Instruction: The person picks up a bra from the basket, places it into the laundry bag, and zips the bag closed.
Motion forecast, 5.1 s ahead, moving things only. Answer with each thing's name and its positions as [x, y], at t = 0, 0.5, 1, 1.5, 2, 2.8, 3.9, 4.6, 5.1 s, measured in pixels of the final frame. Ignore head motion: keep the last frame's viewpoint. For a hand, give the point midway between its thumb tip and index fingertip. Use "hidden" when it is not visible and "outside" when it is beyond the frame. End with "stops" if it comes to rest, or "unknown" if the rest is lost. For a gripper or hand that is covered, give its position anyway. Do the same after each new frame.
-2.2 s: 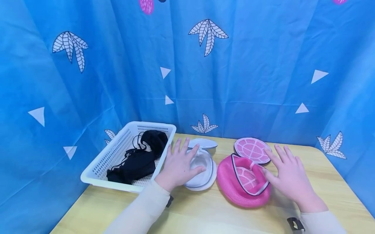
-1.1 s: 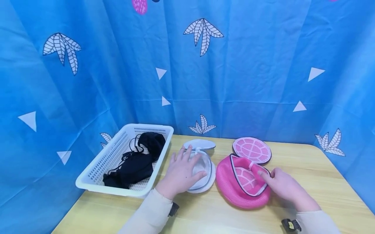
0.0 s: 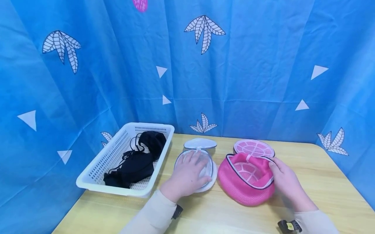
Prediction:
left hand: [208, 169] [235, 188] [242, 199] [241, 201] [248, 185] [236, 183] [211, 176] [162, 141] [146, 153]
right hand: [268, 159] [262, 166] [260, 170] [263, 160] [269, 160] [270, 161] [270, 163] stops

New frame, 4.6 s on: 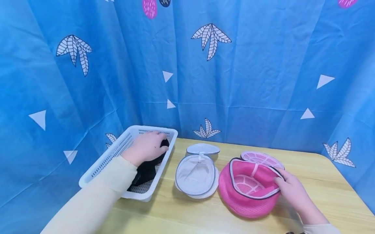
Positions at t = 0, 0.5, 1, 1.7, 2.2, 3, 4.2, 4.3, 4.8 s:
black bra: [144, 173] [144, 173] [140, 174] [141, 175] [142, 174] [140, 171] [183, 129] [198, 131] [235, 127]
left hand: [165, 145] [149, 157] [144, 162] [144, 165] [145, 159] [146, 148] [168, 106] [177, 105] [213, 100]

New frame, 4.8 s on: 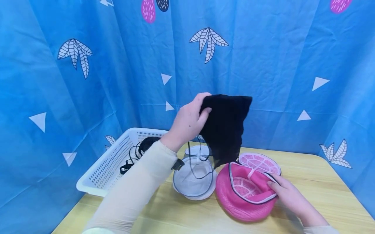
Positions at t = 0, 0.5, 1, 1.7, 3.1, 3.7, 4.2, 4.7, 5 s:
black bra: [224, 127] [261, 148] [255, 165] [256, 177] [261, 188] [260, 186] [250, 183] stops
left hand: [209, 101] [245, 114] [252, 140] [253, 159] [257, 181] [257, 179] [232, 173] [226, 187] [226, 197]
right hand: [266, 178] [266, 182] [265, 177] [266, 179] [266, 173] [270, 170] stops

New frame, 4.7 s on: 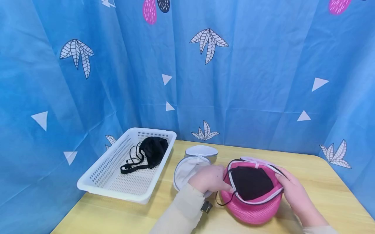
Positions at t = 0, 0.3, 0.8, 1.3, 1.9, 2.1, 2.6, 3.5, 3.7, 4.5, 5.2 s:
left hand: [226, 187] [226, 197] [228, 192] [231, 176] [239, 179] [237, 184] [233, 185] [225, 167] [226, 163] [227, 165] [233, 161]
right hand: [272, 169] [272, 168] [271, 168] [268, 170] [265, 172] [265, 172] [267, 172] [269, 171] [274, 172] [277, 172] unknown

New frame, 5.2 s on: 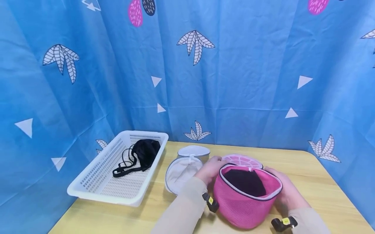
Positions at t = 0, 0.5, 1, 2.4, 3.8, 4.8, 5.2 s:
pink mesh laundry bag: [246, 194] [246, 193] [245, 193] [239, 198] [239, 197] [240, 206] [242, 208]
black bra: [245, 182] [245, 181] [243, 181] [236, 190] hidden hidden hidden
left hand: [224, 160] [228, 161] [225, 156] [223, 159] [217, 170] [230, 180] [235, 186]

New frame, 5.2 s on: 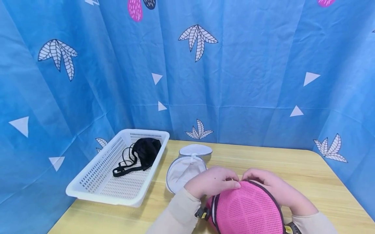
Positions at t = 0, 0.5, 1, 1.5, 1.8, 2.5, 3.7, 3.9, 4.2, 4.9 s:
pink mesh laundry bag: [246, 210] [246, 213] [245, 212] [242, 208] [238, 201] [243, 199] [241, 210] [240, 209] [238, 209] [242, 208]
left hand: [239, 187] [241, 193] [240, 192] [237, 181] [229, 171] [231, 169] [233, 186] stops
right hand: [244, 182] [250, 191] [248, 186] [248, 178] [254, 173] [258, 165] [242, 180] [242, 181] [243, 180] [243, 176]

